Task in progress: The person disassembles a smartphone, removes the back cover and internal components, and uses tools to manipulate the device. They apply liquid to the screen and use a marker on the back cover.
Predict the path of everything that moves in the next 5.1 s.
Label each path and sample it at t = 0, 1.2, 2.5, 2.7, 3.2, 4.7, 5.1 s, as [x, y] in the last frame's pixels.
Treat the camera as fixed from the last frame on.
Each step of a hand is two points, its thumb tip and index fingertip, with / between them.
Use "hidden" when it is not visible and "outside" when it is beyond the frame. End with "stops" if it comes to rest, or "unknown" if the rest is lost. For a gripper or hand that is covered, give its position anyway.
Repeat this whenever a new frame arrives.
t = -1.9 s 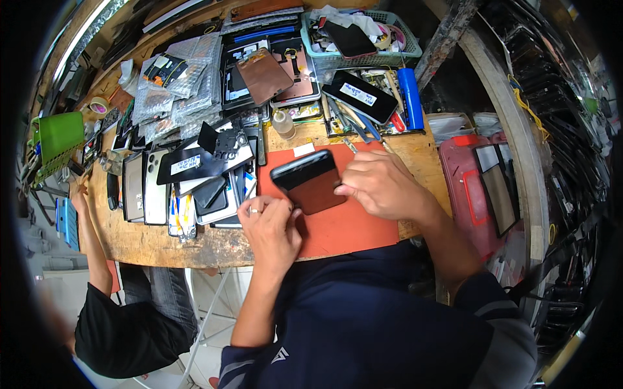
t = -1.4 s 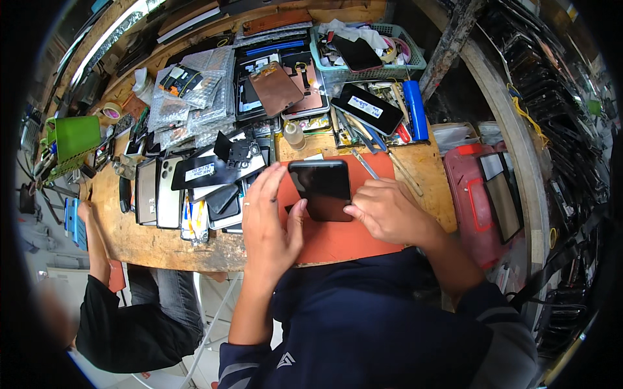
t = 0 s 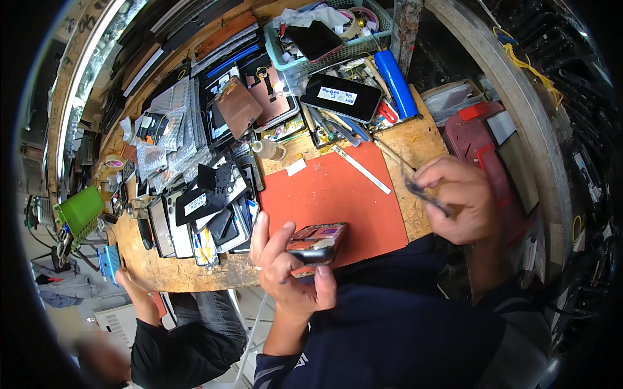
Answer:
smartphone body with exposed battery: [315, 242] [313, 230] [311, 198] [316, 188] [328, 185] [305, 224] [301, 216]
copper-backed phone screen: [313, 256] [316, 233] [316, 207] [319, 195] [330, 195] [308, 234] [307, 256]
thin dark plastic strip: [426, 196] [313, 225] [343, 195] [348, 198] [353, 198] hidden hidden
left hand: [322, 260]/[296, 259] [334, 235]/[293, 232] [306, 235]/[302, 237] [309, 227]/[302, 233] [309, 228]/[307, 229] [333, 246]/[310, 219] [332, 281]/[279, 261]
right hand: [426, 202]/[444, 208] [355, 224]/[352, 215] [345, 203]/[347, 199] [349, 199]/[352, 196] [348, 208]/[361, 204] [316, 180]/[302, 169] [311, 209]/[312, 200]

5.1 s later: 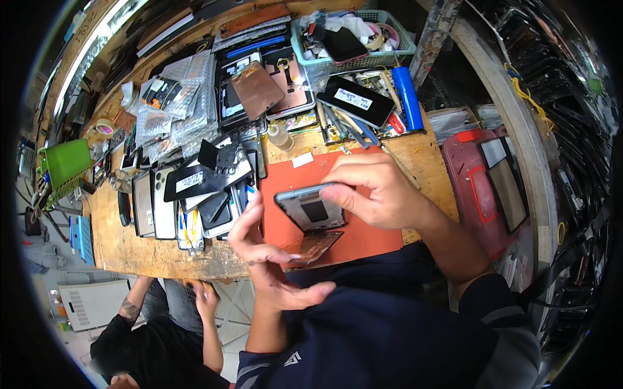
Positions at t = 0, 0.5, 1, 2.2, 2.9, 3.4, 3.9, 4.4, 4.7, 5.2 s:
smartphone body with exposed battery: [311, 206] [306, 234] [311, 238] [287, 246] [284, 245] [277, 230] [267, 254] [269, 259] [268, 261] [278, 254]
copper-backed phone screen: [311, 248] [305, 265] [310, 272] [280, 274] [265, 263] [273, 249] hidden hidden hidden hidden
left hand: [334, 276]/[282, 251] [339, 273]/[278, 275] [349, 276]/[289, 279] [318, 272]/[216, 251] [283, 263]/[205, 222] [285, 255]/[205, 215] [265, 270]/[209, 220] [270, 279]/[209, 233] [276, 285]/[214, 242] [262, 267]/[224, 238]
right hand: [323, 200]/[323, 193] [327, 244]/[324, 226] [334, 251]/[329, 230] [328, 256]/[299, 227] [322, 250]/[305, 226] [315, 246]/[298, 227] [329, 228]/[310, 195] [326, 218]/[306, 197] [325, 217]/[307, 198] [344, 210]/[337, 192]

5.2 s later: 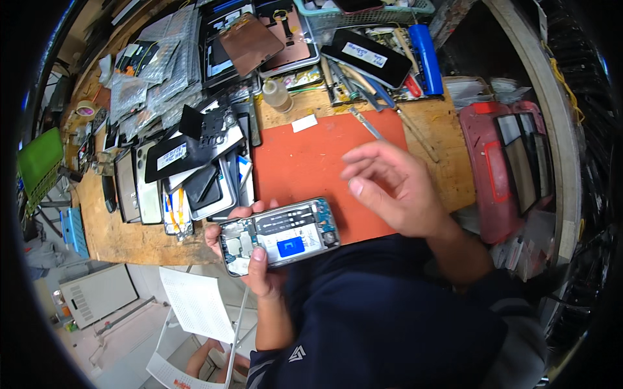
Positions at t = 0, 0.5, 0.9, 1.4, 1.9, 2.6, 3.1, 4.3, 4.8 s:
smartphone body with exposed battery: [278, 236] [314, 219] [320, 216] stops
flat metal pry tool: [368, 124] [371, 142] [405, 172] [397, 189] [391, 190] [391, 193] [389, 176] [384, 174] [380, 166]
left hand: [260, 253]/[215, 220] [281, 232]/[276, 225] [327, 217]/[331, 203] [322, 211]/[328, 197] [327, 216]/[326, 205] stops
right hand: [357, 184]/[348, 161] [391, 162]/[392, 154] [374, 193]/[376, 185] [363, 196]/[365, 194] [363, 196]/[367, 193] [365, 201]/[365, 200] [362, 190]/[361, 190] stops

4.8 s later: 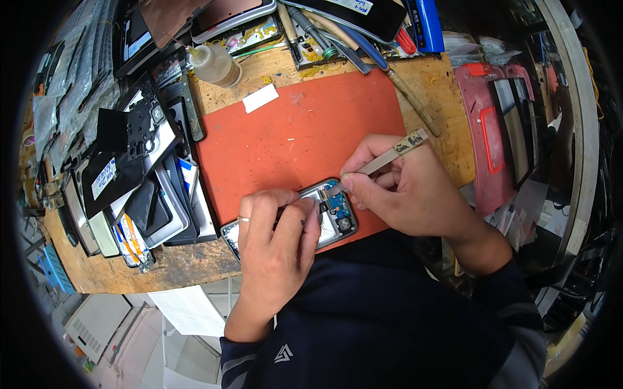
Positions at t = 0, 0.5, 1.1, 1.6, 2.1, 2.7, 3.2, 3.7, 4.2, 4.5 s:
smartphone body with exposed battery: [296, 218] [296, 218] [296, 218] [288, 224] [280, 234] [339, 157] [286, 11] [319, 26] [325, 16] [313, 90]
copper-backed phone screen: hidden hidden hidden hidden hidden [342, 154] [241, 20] [160, 129] [115, 102] [125, 97]
flat metal pry tool: [380, 161] [372, 151] [353, 140] [331, 92] [361, 128] stops
right hand: [345, 182]/[348, 183] [344, 175]/[345, 176] [325, 174]/[329, 175] [336, 135]/[344, 109] [319, 264]/[265, 194] [393, 171]/[305, 157] [308, 24]/[252, 3] [379, 7]/[274, 14] outside/[291, 5] [340, 100]/[269, 67]

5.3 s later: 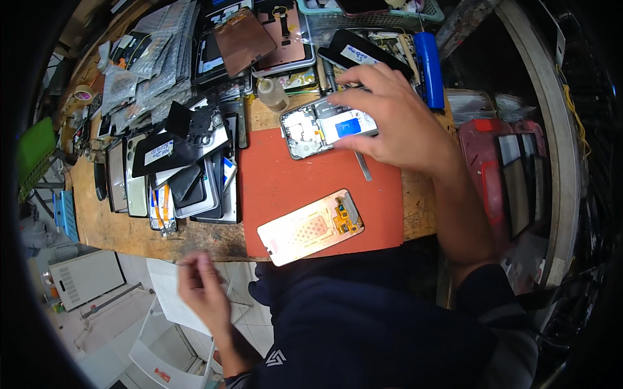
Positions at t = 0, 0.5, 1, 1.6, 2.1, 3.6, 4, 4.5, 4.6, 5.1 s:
blue and grey marker: hidden hidden hidden hidden [329, 224] [353, 253] [359, 254] [357, 258] [361, 251] [365, 256]
blue marker cap: hidden hidden hidden hidden [285, 251] [275, 261] [274, 258] stops
left hand: [205, 255]/[209, 257] [115, 270]/[128, 267] unknown
right hand: [346, 128]/[338, 98] [398, 57]/[398, 87] [400, 71]/[393, 80] [355, 88]/[354, 81] [307, 248]/[294, 236] [329, 245]/[330, 240] [334, 242]/[335, 236] [335, 239]/[338, 236] [337, 236]/[341, 233] [341, 239]/[343, 233]

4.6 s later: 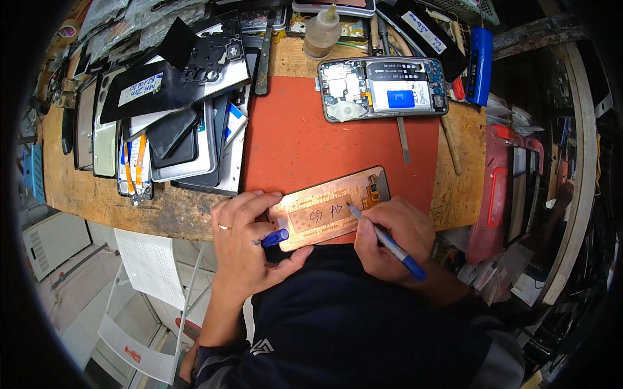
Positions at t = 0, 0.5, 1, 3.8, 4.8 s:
right hand: [359, 221]/[367, 219] [362, 224]/[369, 219] [354, 220]/[359, 217] [353, 237]/[370, 183] [364, 182]/[389, 150]

